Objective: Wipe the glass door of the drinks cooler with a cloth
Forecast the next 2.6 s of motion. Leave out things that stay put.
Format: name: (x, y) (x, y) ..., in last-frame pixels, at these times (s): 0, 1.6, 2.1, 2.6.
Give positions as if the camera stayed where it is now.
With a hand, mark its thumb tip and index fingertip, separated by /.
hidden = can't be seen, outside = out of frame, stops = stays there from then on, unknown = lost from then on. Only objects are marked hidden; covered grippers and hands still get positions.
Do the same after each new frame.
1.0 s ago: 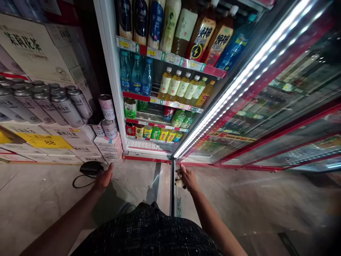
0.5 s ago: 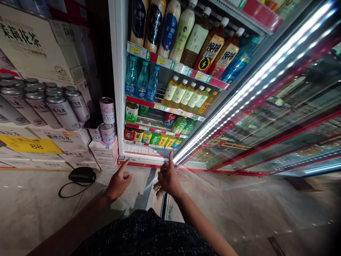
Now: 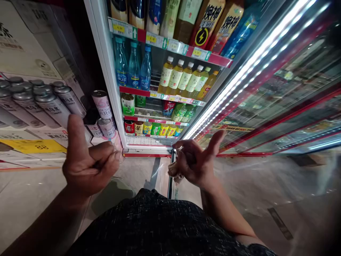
beige cloth: (176, 173) hidden hidden (110, 206)
glass cooler door: (172, 186) (255, 240) (240, 146) (165, 91)
left hand: (120, 153)/(71, 118) outside/(228, 246) (174, 255)/(164, 211) (122, 172)/(110, 147)

